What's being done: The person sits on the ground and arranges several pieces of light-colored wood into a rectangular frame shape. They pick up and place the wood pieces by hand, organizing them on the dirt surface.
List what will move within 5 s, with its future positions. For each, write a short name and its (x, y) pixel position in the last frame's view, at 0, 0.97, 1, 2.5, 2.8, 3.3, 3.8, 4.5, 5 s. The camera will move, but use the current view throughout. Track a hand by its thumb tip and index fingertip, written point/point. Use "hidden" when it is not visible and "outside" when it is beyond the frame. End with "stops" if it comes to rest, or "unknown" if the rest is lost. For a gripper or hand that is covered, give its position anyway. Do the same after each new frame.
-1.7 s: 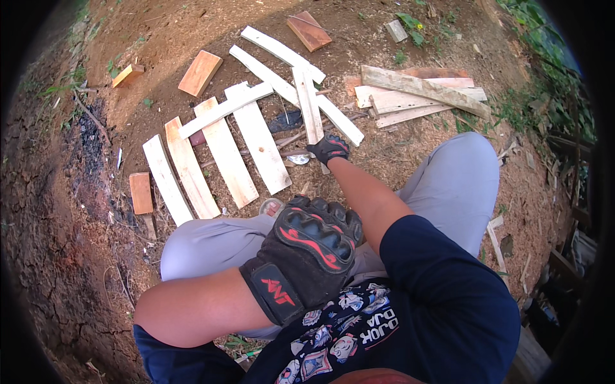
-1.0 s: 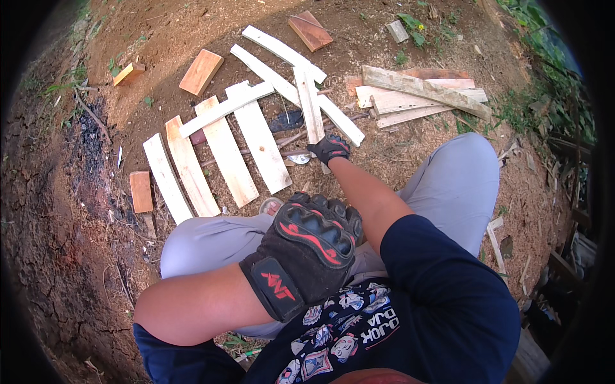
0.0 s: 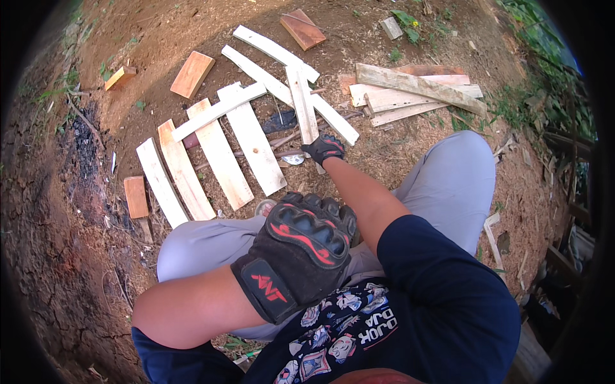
short pale wooden slat with a knot: (307, 106) (307, 105) (307, 105) (306, 102) (303, 97) (261, 132) (257, 111) (278, 96) (273, 103)
narrow pale wooden slat: (299, 106) (299, 105) (299, 106) (298, 103) (297, 99) (266, 141) (266, 118) (286, 101) (286, 109)
left hand: (338, 257)/(344, 231) (338, 258)/(344, 230) (338, 258)/(344, 230) (340, 265)/(347, 235) (347, 263)/(353, 231) (361, 269)/(368, 238) (357, 273)/(364, 241) stops
right hand: (303, 148)/(318, 137) (303, 147)/(318, 137) (302, 148)/(318, 137) (301, 144)/(316, 138) (307, 141)/(317, 135) (304, 137)/(300, 127) (307, 112)/(298, 102) (327, 91)/(320, 85) (325, 96)/(317, 89)

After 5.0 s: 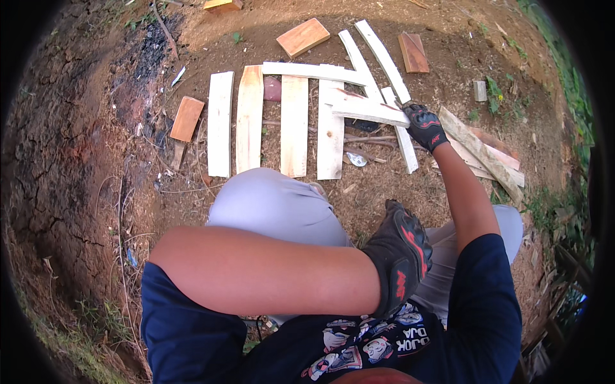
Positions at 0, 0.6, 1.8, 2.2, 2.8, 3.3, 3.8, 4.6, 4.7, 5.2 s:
short pale wooden slat with a knot: (363, 102) (366, 127) (354, 124) (352, 124) (326, 133) (328, 134) (333, 133) (332, 119) (334, 112) (329, 109)
narrow pale wooden slat: (371, 113) (360, 132) (392, 123) stops
left hand: (397, 279)/(412, 254) (396, 276)/(412, 249) (400, 274)/(412, 250) (398, 271)/(409, 248) (394, 270)/(404, 248) (389, 261)/(397, 241) (391, 254)/(397, 236) (391, 251)/(396, 233) (393, 252)/(397, 234) (397, 256)/(402, 239)
right hand: (411, 120)/(406, 110) (389, 158)/(392, 146) (362, 150)/(372, 126) (369, 142)/(371, 130) (327, 142)/(324, 130) (351, 153)/(356, 136) (350, 150)/(354, 134) (356, 129)/(350, 116) (359, 125)/(353, 113) (360, 124)/(355, 112)

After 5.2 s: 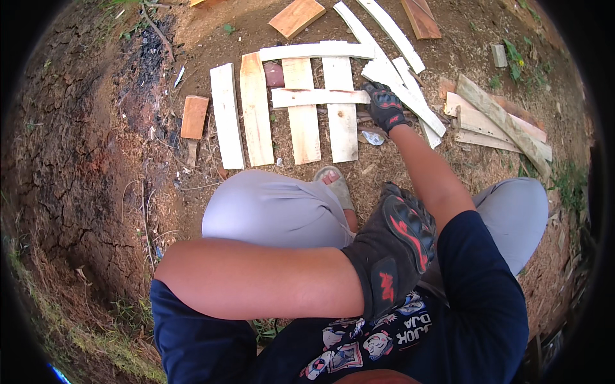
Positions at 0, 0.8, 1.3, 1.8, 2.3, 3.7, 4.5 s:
left hand: (411, 252)/(417, 231) (413, 253)/(418, 232) (410, 258)/(415, 235) (409, 256)/(416, 232) (407, 232)/(414, 210) (422, 229)/(435, 176) (415, 237)/(425, 200)
right hand: (373, 100)/(366, 87) (366, 105)/(366, 98) (364, 109)/(362, 98) (364, 109)/(365, 97) (366, 114)/(366, 96) (373, 161)/(385, 152) (370, 159)/(387, 149)

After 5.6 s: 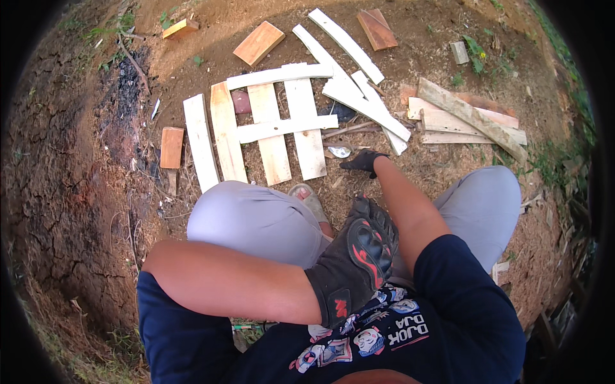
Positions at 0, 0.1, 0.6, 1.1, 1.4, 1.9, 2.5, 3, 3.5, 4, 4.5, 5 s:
short pale wooden slat with a knot: (287, 126) (287, 126) (287, 126) (287, 126) (287, 126) (287, 126) (287, 126) (287, 126) (287, 126) (284, 124) (261, 68) (374, 77)
thin white wooden slat: (279, 74) (279, 74) (279, 74) (279, 74) (279, 74) (279, 74) (279, 74) (279, 74) (279, 74) (279, 74) (260, 77) (386, 79)
left hand: (372, 242)/(371, 226) (371, 253)/(370, 237) (372, 273)/(369, 257) (372, 275)/(369, 260) (369, 273)/(364, 258) (375, 272)/(369, 259) (375, 277)/(367, 264) (373, 268)/(364, 256) (363, 254)/(352, 242) (359, 254)/(347, 244) (349, 241)/(337, 237) (320, 220)/(310, 221)
right hand: (339, 167)/(357, 159) (339, 166)/(355, 158) (337, 166)/(351, 157) (326, 174)/(340, 154) (319, 178)/(329, 160) (319, 175)/(329, 158) (324, 176)/(330, 152) (306, 164)/(325, 154) (314, 159)/(320, 148) (300, 122)/(293, 110) (299, 71)/(291, 55) (372, 94)/(389, 89)

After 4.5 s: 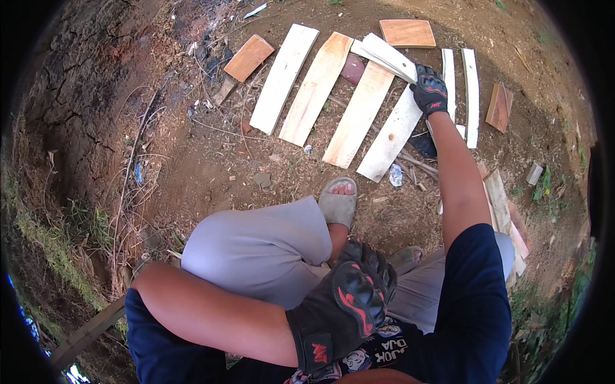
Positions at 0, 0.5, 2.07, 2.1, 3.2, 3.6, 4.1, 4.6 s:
short pale wooden slat with a knot: (392, 57) (473, 148) (464, 166) stops
thin white wooden slat: (382, 61) (478, 152) hidden hidden hidden hidden hidden hidden
wide pale plank with an orange-tinted end: (359, 113) (359, 113) (401, 146) (399, 148) (345, 112) (363, 110) (368, 117) (368, 117)
left hand: (410, 297)/(398, 284) (410, 275)/(394, 264) (358, 266)/(349, 253) (354, 263)/(345, 249) (365, 283)/(359, 265) (366, 293)/(364, 274) (400, 307)/(404, 288) (375, 300)/(384, 282)
right hand: (415, 83)/(419, 65) (456, 150)/(469, 156) (447, 167)/(438, 137) (442, 164)/(431, 135) (337, 135)/(325, 128) (351, 128)/(342, 120) (430, 147)/(429, 116) (464, 276)/(474, 266)

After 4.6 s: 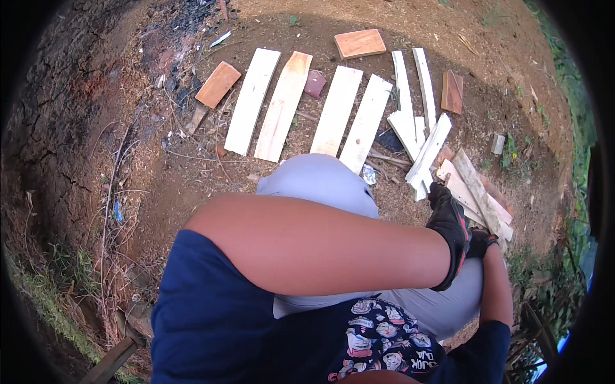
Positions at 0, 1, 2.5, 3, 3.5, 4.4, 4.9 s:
claw hammer with a green and black handle: (189, 296) (189, 296) (189, 296) (189, 296) (189, 296) (199, 287) (186, 284)
left hand: (383, 272)/(387, 255) (384, 303)/(390, 288) (375, 302)/(386, 282) (416, 301)/(428, 278) (228, 188)/(212, 166) (230, 293)/(228, 295) (196, 290)/(206, 292)
right hand: (454, 249)/(461, 239) (433, 245)/(440, 239) (432, 216)/(437, 217) (434, 208)/(438, 208) (455, 202)/(445, 186) (430, 117)/(437, 122) (435, 117)/(439, 120)

